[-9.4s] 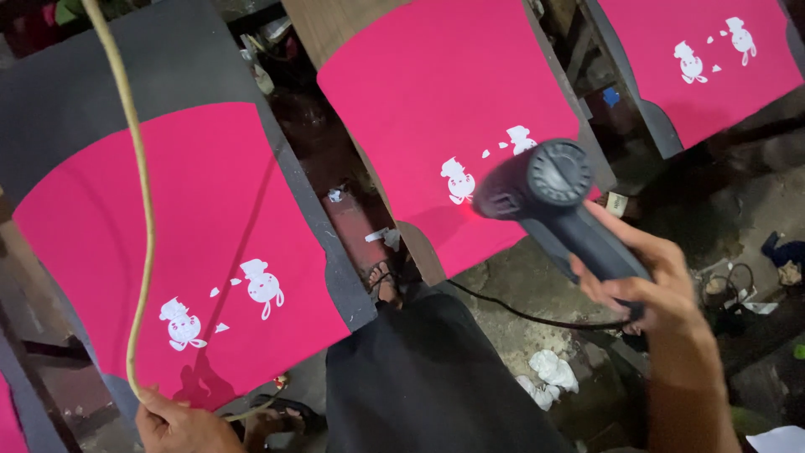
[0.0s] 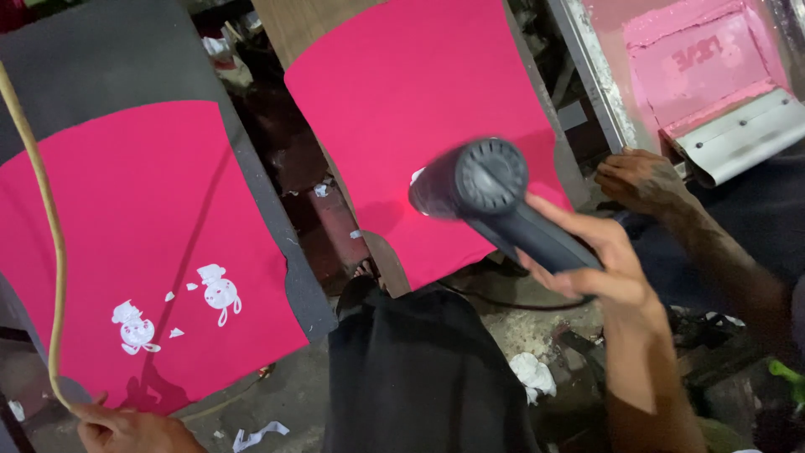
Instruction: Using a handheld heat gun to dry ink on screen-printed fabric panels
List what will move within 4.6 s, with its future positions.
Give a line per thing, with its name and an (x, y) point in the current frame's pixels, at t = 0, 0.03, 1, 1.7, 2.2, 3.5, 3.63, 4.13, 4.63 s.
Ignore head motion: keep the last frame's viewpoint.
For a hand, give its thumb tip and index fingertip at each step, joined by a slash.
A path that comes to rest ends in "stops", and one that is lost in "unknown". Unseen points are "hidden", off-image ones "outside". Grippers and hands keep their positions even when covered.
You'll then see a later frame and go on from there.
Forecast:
dark gray heat gun: (488, 201) (483, 189) (364, 282) (124, 353) (68, 338) (86, 383) (124, 400) (118, 407) (126, 378)
pale yellow power cable: (58, 239) (57, 242) (80, 253) outside outside outside outside outside outside
left hand: (85, 407)/(102, 392) (80, 405)/(108, 391) outside outside outside outside outside outside outside
right hand: (562, 288)/(529, 195) (552, 278)/(524, 186) (424, 348)/(408, 304) (129, 435)/(159, 357) (85, 418)/(101, 381) outside/(132, 382) outside/(158, 390) outside/(152, 401) outside/(164, 379)

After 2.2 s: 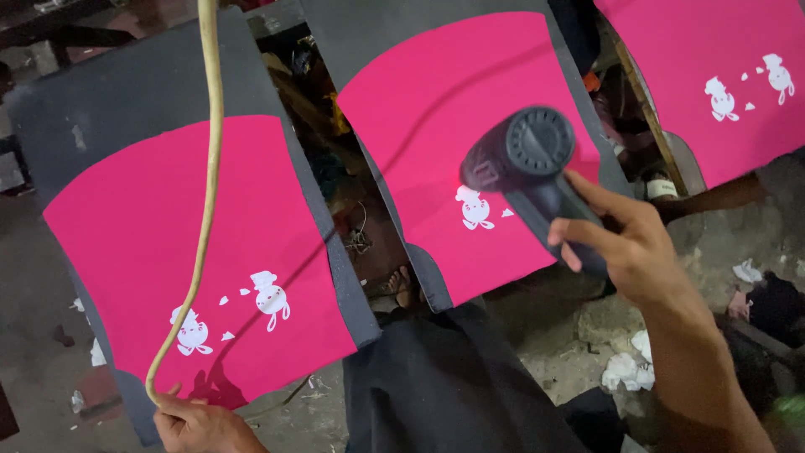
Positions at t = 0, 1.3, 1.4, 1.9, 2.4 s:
dark gray heat gun: (533, 170) (526, 218) (556, 234) (549, 242) (554, 217)
pale yellow power cable: (210, 201) (189, 206) (191, 208) (178, 215) (170, 220)
right hand: (559, 234)/(550, 212) (569, 283)/(554, 222) (593, 292)/(579, 229) (594, 303)/(575, 238) (597, 281)/(582, 221)

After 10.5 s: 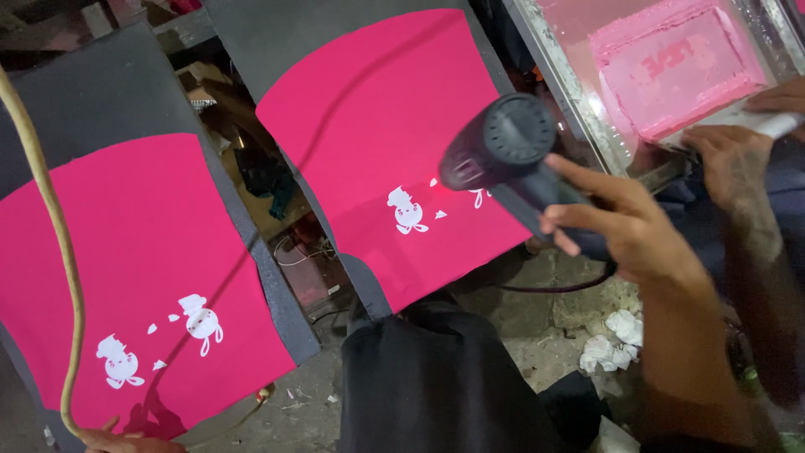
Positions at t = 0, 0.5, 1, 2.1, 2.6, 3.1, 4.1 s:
dark gray heat gun: (516, 160) (473, 225) (448, 213) (94, 391) outside (74, 399) (91, 411)
pale yellow power cable: hidden (82, 235) (111, 245) outside outside outside outside
right hand: (553, 218)/(538, 152) (528, 273)/(495, 210) (493, 258)/(466, 198) outside/(135, 376) outside/(50, 400) outside/(105, 384) outside/(120, 398)

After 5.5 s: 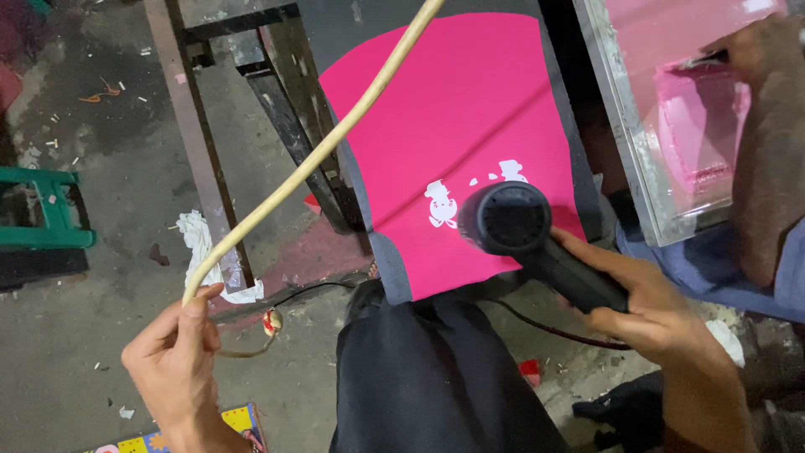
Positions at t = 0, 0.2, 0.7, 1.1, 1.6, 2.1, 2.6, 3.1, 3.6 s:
dark gray heat gun: (523, 237) (495, 241) (494, 195) (489, 184) (545, 232) (543, 171) (542, 183) (562, 169) (596, 164)
pale yellow power cable: (317, 155) (322, 154) (335, 152) (322, 142) (282, 120) (274, 110) (279, 112) (287, 108) (277, 107)
left hand: (200, 294)/(212, 349) (211, 293)/(224, 342) (217, 293)/(226, 347) (200, 293)/(218, 317) (177, 268)/(205, 316) (175, 260)/(204, 299) (173, 270)/(202, 320) (181, 262)/(208, 311) (176, 261)/(207, 300)
right hand: (584, 315)/(551, 234) (567, 316)/(526, 234) (546, 274)/(515, 188) (541, 269)/(515, 178) (601, 318)/(570, 226) (570, 263)/(566, 175) (583, 266)/(561, 181) (591, 257)/(584, 171) (616, 253)/(615, 164)

